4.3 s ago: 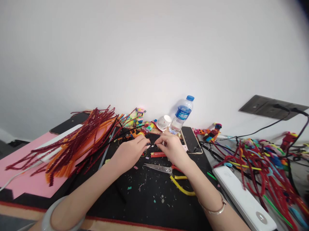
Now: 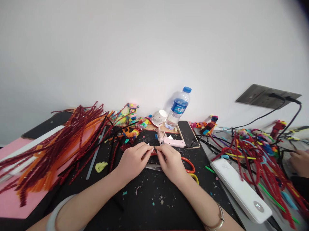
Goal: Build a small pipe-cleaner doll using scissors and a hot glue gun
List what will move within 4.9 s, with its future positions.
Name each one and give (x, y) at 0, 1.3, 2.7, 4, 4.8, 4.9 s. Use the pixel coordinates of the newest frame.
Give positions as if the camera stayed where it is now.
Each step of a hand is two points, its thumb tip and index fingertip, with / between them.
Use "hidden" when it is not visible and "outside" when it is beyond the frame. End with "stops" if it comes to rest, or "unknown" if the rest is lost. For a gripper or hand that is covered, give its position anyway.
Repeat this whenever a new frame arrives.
multicolored pipe-cleaner doll: (132, 133) (132, 133) (138, 134) (152, 145) (150, 144) (150, 144)
tiny dark pipe-cleaner piece: (154, 148) (155, 149) (163, 143) (157, 143) hidden hidden
left hand: (149, 150)/(152, 151) (151, 152)/(153, 153) (139, 141)/(133, 132) (156, 157)/(153, 134) (151, 148)/(152, 139) (153, 148)/(153, 140)
right hand: (159, 151)/(154, 152) (159, 152)/(156, 156) (168, 148)/(162, 145) (161, 148)/(157, 150) (157, 149)/(157, 155) (157, 149)/(158, 155)

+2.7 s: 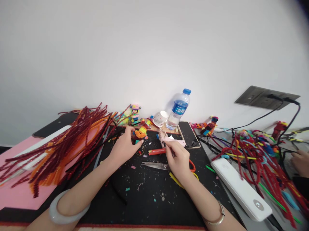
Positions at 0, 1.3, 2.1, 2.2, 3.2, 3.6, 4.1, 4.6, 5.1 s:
multicolored pipe-cleaner doll: (141, 133) (154, 143) (152, 142) (152, 142) (151, 147) (150, 146) (150, 146) (152, 148) (151, 148)
tiny dark pipe-cleaner piece: (164, 142) (158, 142) hidden hidden hidden (162, 144) (161, 143) (156, 146) (155, 147)
left hand: (141, 140)/(135, 132) (157, 155)/(154, 133) (153, 146)/(154, 138) (154, 146)/(155, 139) (154, 145)/(152, 144) (151, 142)/(148, 139) (151, 142)/(146, 139) (153, 146)/(149, 142) (153, 146)/(149, 142)
right hand: (168, 146)/(163, 144) (162, 146)/(158, 148) (158, 147)/(159, 153) (159, 148)/(159, 153) (158, 147)/(158, 152) (165, 147)/(160, 145) (166, 147)/(163, 144) (160, 150)/(156, 151) (159, 151)/(156, 151)

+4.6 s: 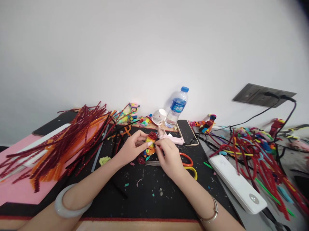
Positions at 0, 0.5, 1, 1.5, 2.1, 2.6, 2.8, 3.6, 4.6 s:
multicolored pipe-cleaner doll: (150, 145) (150, 145) (150, 145) (135, 130) (129, 126) (129, 126) (130, 127) (139, 129) (144, 132)
pale pink hot glue gun: (170, 139) (170, 139) (170, 139) (170, 139) (170, 139) (170, 139) (170, 139) (169, 128) (163, 138)
tiny dark pipe-cleaner piece: (154, 143) (153, 144) (154, 144) (142, 160) (148, 147) (148, 140) hidden hidden hidden
left hand: (151, 143)/(148, 139) (151, 142)/(148, 139) (151, 141)/(148, 138) (133, 125)/(130, 126) (125, 122)/(124, 124) (127, 123)/(125, 124) (128, 123)/(127, 124) (142, 131)/(141, 125) (148, 139)/(144, 123)
right hand: (158, 146)/(154, 147) (158, 147)/(154, 147) (159, 146)/(156, 148) (146, 160)/(144, 161) (152, 147)/(149, 148) (153, 141)/(149, 142) (160, 136)/(154, 134) (174, 136)/(173, 128) (160, 145)/(161, 143)

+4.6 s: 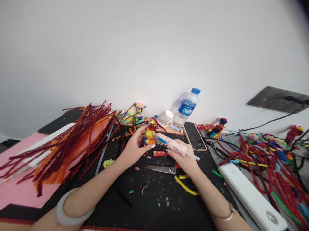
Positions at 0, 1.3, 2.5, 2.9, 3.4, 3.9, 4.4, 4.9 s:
multicolored pipe-cleaner doll: (150, 135) (151, 134) (141, 127) (140, 127) (141, 127) (141, 127) (146, 130) (149, 132)
pale pink hot glue gun: (173, 145) (176, 143) (173, 140) (172, 141) (188, 142) stops
tiny dark pipe-cleaner piece: hidden hidden hidden hidden hidden hidden (161, 126) (153, 128)
left hand: (155, 144)/(150, 126) (155, 142)/(150, 126) (145, 131)/(140, 121) (145, 131)/(140, 121) (145, 132)/(140, 120) (145, 132)/(140, 121) (149, 135)/(146, 123) (152, 139)/(149, 125)
right hand: (167, 150)/(168, 148) (170, 148)/(170, 148) (183, 147)/(176, 137) (180, 142)/(176, 144) (160, 148)/(157, 150) (157, 147)/(156, 150) (165, 126)/(162, 128) (158, 130)/(155, 132)

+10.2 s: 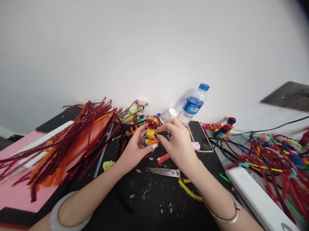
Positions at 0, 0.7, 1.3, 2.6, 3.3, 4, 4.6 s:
multicolored pipe-cleaner doll: (151, 133) (142, 128) (138, 126) (142, 132) (147, 133) (146, 132) (144, 130)
tiny dark pipe-cleaner piece: (156, 132) (167, 128) hidden (159, 137) (156, 139) (155, 139) (152, 137)
left hand: (157, 143)/(150, 125) (148, 133)/(141, 120) (144, 130)/(135, 118) (148, 138)/(150, 133) (152, 140)/(154, 140) (151, 140)/(154, 141) (148, 138)/(151, 141)
right hand: (161, 134)/(158, 132) (170, 128)/(168, 131) (162, 140)/(158, 142) (164, 137)/(161, 138) (161, 140)/(159, 141) (159, 138)/(157, 143) (156, 139)/(156, 143)

